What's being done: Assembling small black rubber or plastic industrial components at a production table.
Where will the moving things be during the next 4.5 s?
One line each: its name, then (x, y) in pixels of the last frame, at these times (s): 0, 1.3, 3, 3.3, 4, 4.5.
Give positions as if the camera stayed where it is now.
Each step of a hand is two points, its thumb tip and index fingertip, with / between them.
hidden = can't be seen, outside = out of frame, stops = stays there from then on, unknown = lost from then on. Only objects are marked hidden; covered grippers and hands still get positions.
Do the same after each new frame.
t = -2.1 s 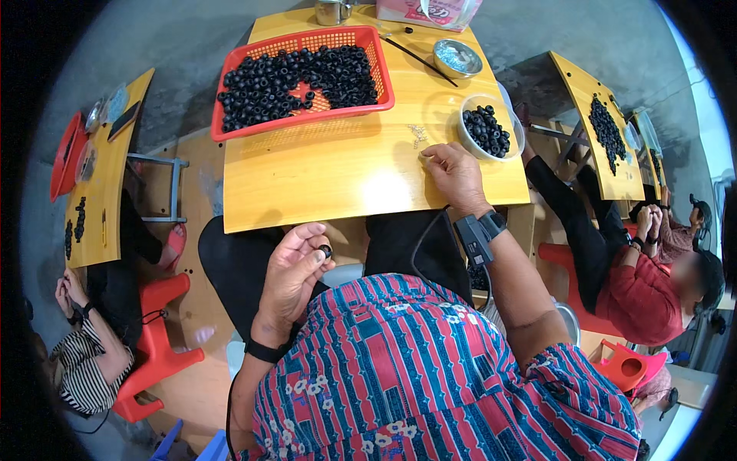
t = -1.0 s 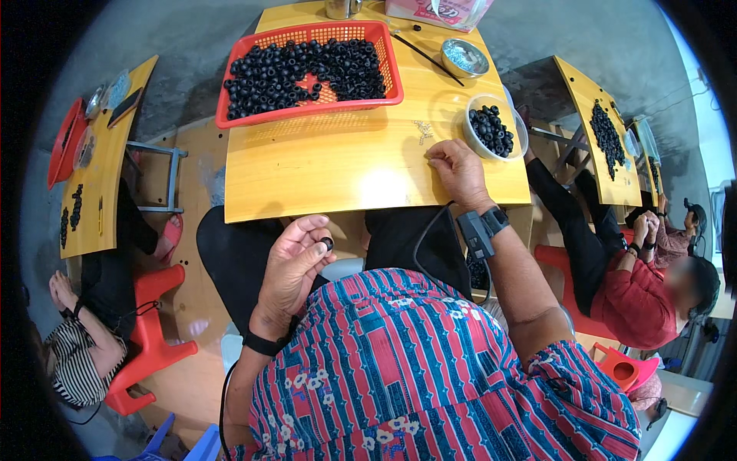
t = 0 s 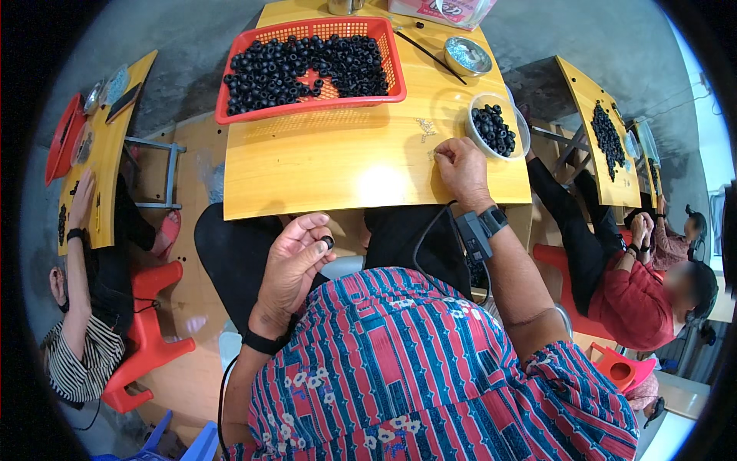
tiny tangled metal wire clips: (434, 154) (426, 153) hidden hidden (412, 154) hidden
right hand: (440, 156)/(442, 155) (437, 155)/(437, 149) (436, 155)/(435, 154) (432, 156)/(432, 154) (421, 160)/(419, 155) (430, 137)/(430, 133)

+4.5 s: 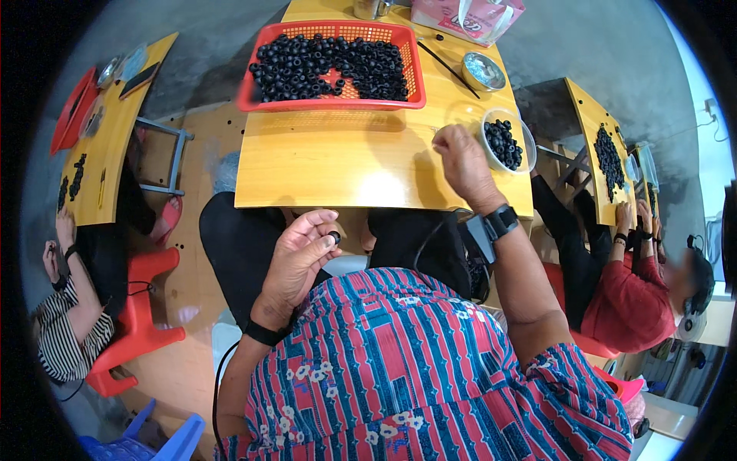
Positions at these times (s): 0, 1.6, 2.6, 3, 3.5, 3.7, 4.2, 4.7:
tiny tangled metal wire clips: hidden (418, 162) (428, 147) (423, 150) (437, 129) (440, 140) (448, 164) (448, 164)
right hand: (441, 145)/(441, 141) (430, 163)/(427, 160) (433, 150)/(434, 146) (432, 152)/(431, 146) (447, 133)/(446, 126) (447, 139)/(443, 132) (456, 169)/(455, 159) (450, 168)/(450, 166)

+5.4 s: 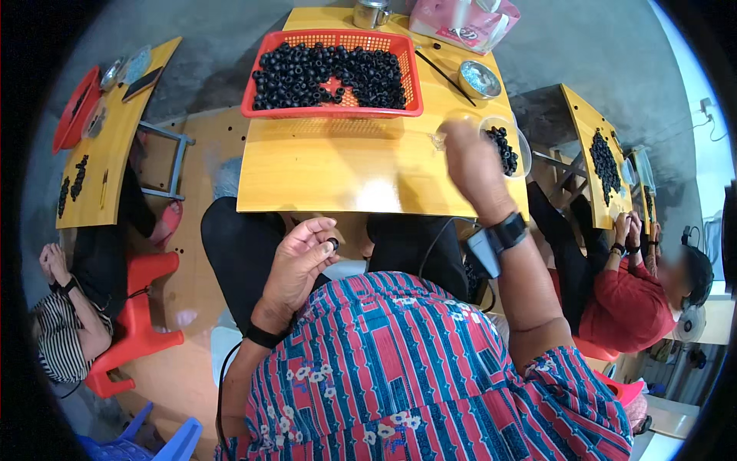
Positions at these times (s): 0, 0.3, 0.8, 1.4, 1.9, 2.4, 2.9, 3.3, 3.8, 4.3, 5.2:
tiny tangled metal wire clips: (445, 170) (445, 170) (445, 170) (384, 124) (399, 147) hidden hidden hidden (416, 152) (403, 159) hidden
right hand: (456, 144)/(452, 135) (451, 168)/(450, 166) (409, 147)/(401, 128) (406, 148)/(399, 129) (406, 156)/(405, 146) (422, 157)/(413, 146) (415, 152)/(414, 152) (419, 156)/(422, 153) (419, 154)/(419, 149) (416, 160)/(411, 159) (419, 163)/(419, 161)

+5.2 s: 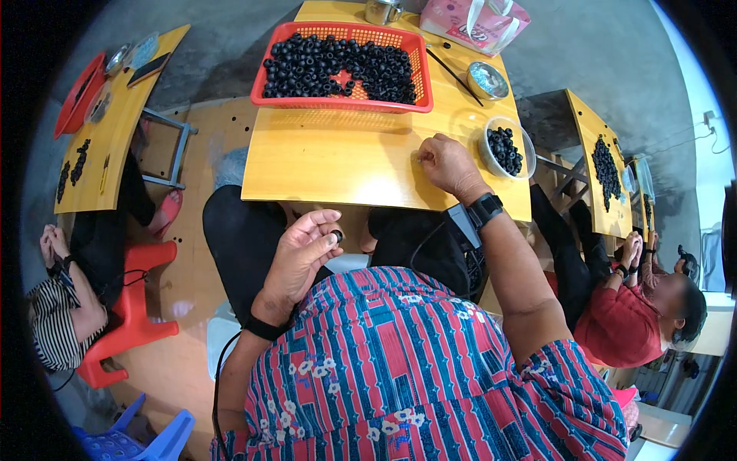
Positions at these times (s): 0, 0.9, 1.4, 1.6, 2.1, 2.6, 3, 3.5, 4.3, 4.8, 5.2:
tiny tangled metal wire clips: hidden hidden (512, 83) (481, 114) (435, 161) (414, 149) (420, 154) (418, 150) hidden hidden (443, 130)
right hand: (427, 160)/(426, 158) (425, 163)/(425, 161) (523, 89)/(523, 82) (457, 146)/(455, 138) (446, 164)/(443, 158) (422, 152)/(420, 148) (432, 158)/(431, 153) (427, 155)/(428, 155) (435, 156)/(432, 153) (433, 157)/(429, 153) (455, 134)/(454, 130)

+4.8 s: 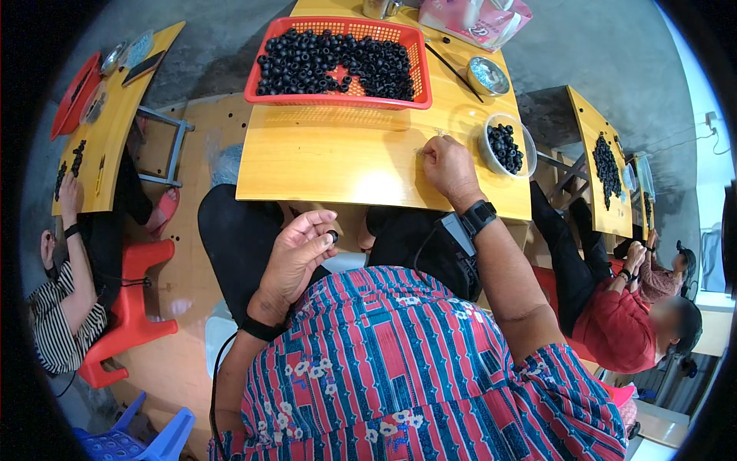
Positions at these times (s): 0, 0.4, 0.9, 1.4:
tiny tangled metal wire clips: hidden (444, 127) (443, 148) (441, 166)
right hand: (433, 155)/(429, 150) (455, 132)/(454, 127) (450, 155)/(446, 148) (451, 168)/(449, 165)

